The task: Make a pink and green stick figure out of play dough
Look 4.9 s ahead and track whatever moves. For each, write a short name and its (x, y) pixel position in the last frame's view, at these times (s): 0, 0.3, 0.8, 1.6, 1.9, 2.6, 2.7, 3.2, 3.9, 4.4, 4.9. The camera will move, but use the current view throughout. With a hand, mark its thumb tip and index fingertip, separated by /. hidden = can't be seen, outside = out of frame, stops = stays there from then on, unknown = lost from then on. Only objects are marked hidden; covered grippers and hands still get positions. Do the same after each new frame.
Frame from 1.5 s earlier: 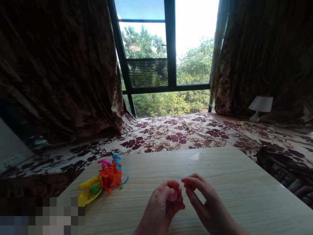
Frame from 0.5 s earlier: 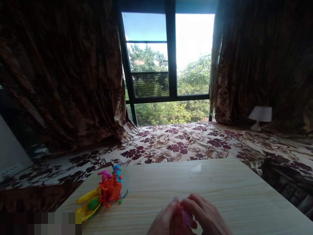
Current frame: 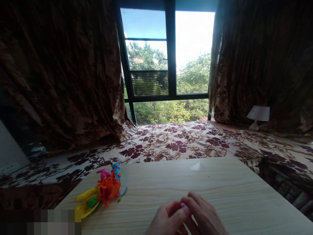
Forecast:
light pink play dough piece: (183, 206) (182, 206) (182, 209) (187, 219) (182, 205) (188, 214) (187, 208) (183, 216) (183, 212) (183, 207) (185, 209)
left hand: (187, 206)/(191, 213) (185, 205)/(190, 216) (184, 206)/(183, 225) (187, 215)/(194, 227) (180, 200)/(186, 220) (187, 210)/(189, 226) (185, 207)/(186, 226) (183, 210)/(188, 220) (179, 204)/(181, 224) (181, 204)/(183, 220) (182, 208)/(184, 227)
right hand: (187, 213)/(183, 209) (190, 219)/(181, 205) (185, 214)/(184, 215) (192, 227)/(188, 225) (189, 217)/(181, 203) (189, 218)/(187, 221) (187, 215)/(185, 216) (188, 223)/(183, 216) (187, 219)/(182, 213) (186, 212)/(182, 204) (186, 212)/(184, 212)

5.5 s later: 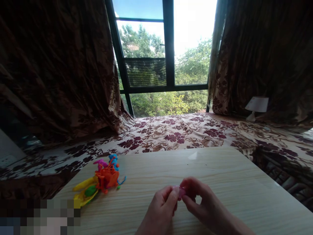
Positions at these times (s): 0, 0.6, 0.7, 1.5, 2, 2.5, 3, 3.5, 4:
light pink play dough piece: (180, 192) (181, 200) (184, 197) (184, 194) (183, 195) (181, 192) (187, 196) (178, 196) (187, 198)
left hand: (178, 187)/(181, 201) (182, 195)/(188, 205) (183, 194)/(186, 208) (181, 190)/(186, 206) (182, 192)/(187, 212) (184, 191)/(187, 203) (185, 195)/(188, 214) (180, 191)/(189, 205) (181, 190)/(187, 211)
right hand: (184, 195)/(180, 190) (187, 207)/(180, 203) (187, 203)/(183, 203) (185, 197)/(184, 197) (185, 201)/(182, 195) (183, 196)/(181, 196) (188, 201)/(187, 202) (184, 210)/(177, 196) (188, 202)/(189, 207)

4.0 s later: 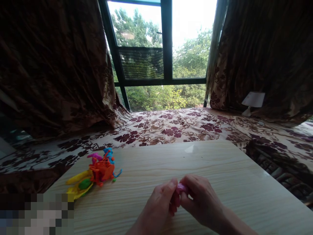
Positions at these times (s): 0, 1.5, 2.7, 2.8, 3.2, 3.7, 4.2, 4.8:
light pink play dough piece: (181, 189) (176, 187) (176, 192) (176, 189) (175, 183) (174, 190) (176, 187) (176, 186)
left hand: (176, 181)/(182, 201) (176, 185)/(181, 200) (175, 183)/(182, 193) (175, 182)/(183, 187) (179, 185)/(183, 182) (176, 189)/(176, 194) (176, 182)/(182, 183) (175, 184)/(183, 183)
right hand: (183, 192)/(184, 197) (180, 192)/(179, 193) (179, 190)/(178, 191) (180, 188)/(179, 189) (181, 186)/(181, 188) (181, 191)/(179, 194) (179, 192)/(178, 190) (179, 189)/(178, 189)

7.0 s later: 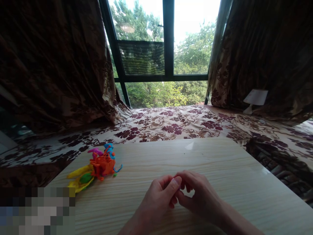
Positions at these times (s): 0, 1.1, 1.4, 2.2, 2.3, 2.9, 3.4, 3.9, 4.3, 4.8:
light pink play dough piece: hidden (174, 183) (169, 184) (176, 181) (178, 177) (178, 181) (178, 179) (180, 185) (177, 181) (176, 181)
left hand: (177, 178)/(184, 189) (175, 178)/(179, 191) (171, 173)/(175, 179) (174, 174)/(184, 173) (176, 177)/(182, 171) (178, 176)/(185, 177) (179, 179)/(183, 176) (179, 183)/(180, 185) (177, 179)/(175, 187) (177, 181)/(178, 188)
right hand: (181, 192)/(178, 189) (179, 194)/(173, 177) (181, 187)/(178, 174) (179, 187)/(171, 180) (180, 182)/(175, 180) (182, 182)/(179, 180) (182, 185)/(178, 180) (182, 190)/(179, 189) (179, 184)/(176, 185) (184, 183)/(175, 180)

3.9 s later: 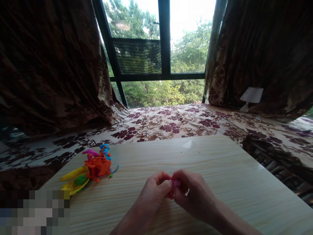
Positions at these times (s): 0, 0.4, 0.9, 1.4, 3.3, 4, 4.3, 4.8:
left hand: (174, 182)/(175, 184) (172, 178)/(170, 186) (173, 180)/(175, 188) (149, 173)/(156, 170) (150, 168)/(150, 157) stops
right hand: (178, 189)/(175, 188) (174, 183)/(172, 184) (180, 182)/(171, 180) (156, 170)/(158, 158) (166, 221)/(157, 203) (159, 174)/(162, 159) (161, 231)/(152, 205) (160, 224)/(150, 200)

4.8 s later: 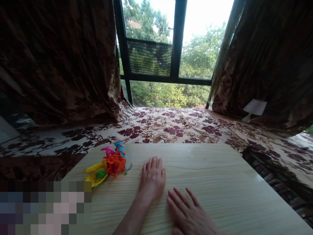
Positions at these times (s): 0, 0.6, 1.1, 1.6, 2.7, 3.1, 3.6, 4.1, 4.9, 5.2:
light pink play dough piece: hidden hidden hidden (183, 184) (188, 177) (190, 179) (190, 179) (189, 179) stops
left hand: (164, 168)/(163, 158) (164, 169)/(163, 159) (164, 169)/(163, 159) (184, 189)/(187, 178) (186, 181)/(187, 178) (189, 182)/(193, 185) (190, 181)/(194, 180) (189, 180)/(193, 179) (187, 176)/(192, 177) (186, 178)/(191, 182)
right hand: (175, 219)/(166, 197) (172, 195)/(170, 175) (173, 189)/(171, 173) (188, 185)/(186, 181) (193, 182)/(189, 179) (193, 183)/(190, 182) (193, 183)/(189, 181) (192, 182)/(190, 183) (193, 183)/(191, 178) (191, 184)/(189, 180)

